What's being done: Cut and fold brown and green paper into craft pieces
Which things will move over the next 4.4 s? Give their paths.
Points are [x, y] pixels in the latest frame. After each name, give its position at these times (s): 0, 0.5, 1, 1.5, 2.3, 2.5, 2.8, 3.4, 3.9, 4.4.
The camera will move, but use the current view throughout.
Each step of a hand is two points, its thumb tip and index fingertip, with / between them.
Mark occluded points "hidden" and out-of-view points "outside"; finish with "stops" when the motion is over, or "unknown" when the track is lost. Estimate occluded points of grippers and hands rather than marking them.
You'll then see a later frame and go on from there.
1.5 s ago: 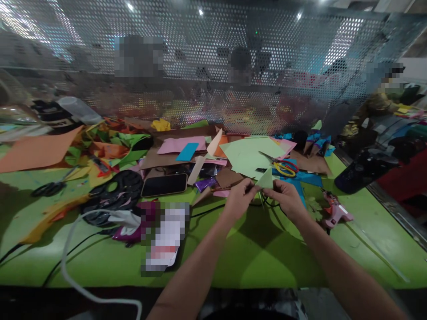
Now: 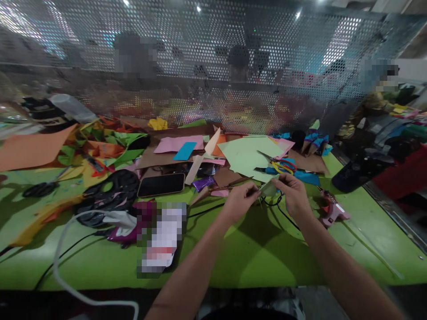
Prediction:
small folded light green paper piece: [268, 187] [268, 183] [266, 182] [268, 182] [256, 187] [254, 187] [260, 184] [223, 189] stops
left hand: [260, 193]/[257, 198] [261, 188]/[259, 193] [259, 185]/[260, 189] [258, 185]/[260, 187] [247, 177]/[243, 185] [246, 176]/[242, 185] [223, 168]/[226, 178] [276, 208]/[270, 209] [278, 208]/[268, 212] [271, 201]/[263, 207]
right hand: [272, 180]/[274, 182] [269, 181]/[271, 182] [268, 183]/[270, 182] [267, 184]/[266, 177] [262, 192]/[266, 195] [263, 190]/[264, 194] [270, 185]/[273, 187] [237, 185]/[236, 190] [244, 176]/[245, 166] [247, 171]/[248, 170]

